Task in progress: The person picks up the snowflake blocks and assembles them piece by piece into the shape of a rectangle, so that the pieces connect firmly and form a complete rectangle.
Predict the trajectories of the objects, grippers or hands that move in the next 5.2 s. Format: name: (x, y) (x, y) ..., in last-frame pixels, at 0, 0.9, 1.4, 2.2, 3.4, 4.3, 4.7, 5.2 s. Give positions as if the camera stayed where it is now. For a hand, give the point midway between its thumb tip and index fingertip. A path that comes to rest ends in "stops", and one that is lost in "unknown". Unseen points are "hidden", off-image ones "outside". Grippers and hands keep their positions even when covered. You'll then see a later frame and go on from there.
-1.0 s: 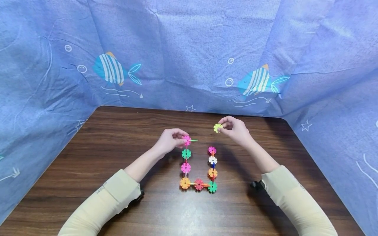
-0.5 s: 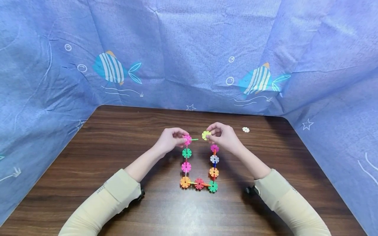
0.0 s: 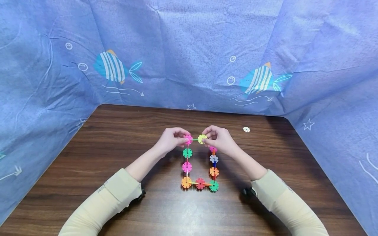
multicolored snowflake block frame: (201, 167) (198, 169) (199, 170) (200, 161) (201, 160) (198, 159) stops
yellow snowflake block: (202, 139) (201, 143) (202, 144) (206, 136) (204, 136) (197, 135) stops
right hand: (203, 139) (202, 142) (202, 143) (206, 136) (209, 134) (245, 129) (249, 130) (248, 130)

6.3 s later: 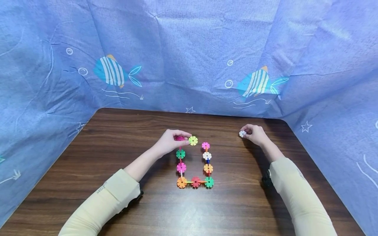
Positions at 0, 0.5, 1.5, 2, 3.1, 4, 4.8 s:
multicolored snowflake block frame: (194, 163) (194, 163) (196, 163) (196, 163) (195, 165) (193, 164) (194, 151)
white snowflake block: (243, 134) (240, 128) (214, 132) (204, 140) (204, 142) (202, 140) (201, 135)
right hand: (244, 133) (241, 129) (215, 132) (206, 141) (204, 143) (210, 146) (213, 135)

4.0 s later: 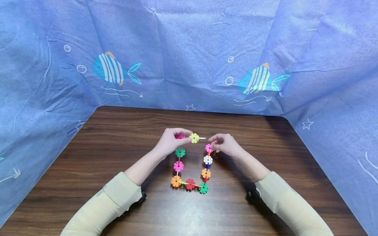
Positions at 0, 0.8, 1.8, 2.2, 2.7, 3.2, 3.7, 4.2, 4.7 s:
multicolored snowflake block frame: (193, 163) (194, 150) (194, 153) (194, 153) (193, 153) (193, 150) (206, 139) (211, 130) (208, 128)
yellow snowflake block: (194, 138) (193, 132) (194, 137) (194, 137) (193, 137) (194, 134) (209, 122) (220, 111) (222, 112)
white snowflake block: (202, 138) (201, 133) (202, 139) (202, 138) (202, 139) (202, 136) (217, 124) (228, 114) (228, 117)
left hand: (192, 137) (191, 133) (198, 138) (199, 138) (198, 137) (199, 135) (189, 129) (186, 137) (183, 137)
right hand: (211, 144) (213, 133) (211, 138) (211, 138) (210, 138) (209, 135) (226, 123) (237, 115) (237, 118)

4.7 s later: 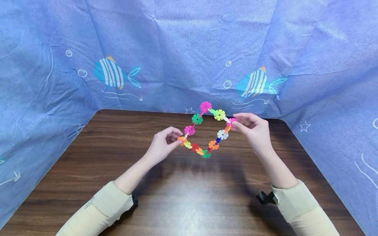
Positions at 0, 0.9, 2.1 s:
multicolored snowflake block frame: (207, 130) (197, 139) (196, 146)
yellow snowflake block: (220, 115) (216, 136) (212, 146)
white snowflake block: (226, 119) (218, 143) (214, 151)
left hand: (182, 139) (177, 127) (180, 134)
right hand: (234, 120) (220, 141) (217, 152)

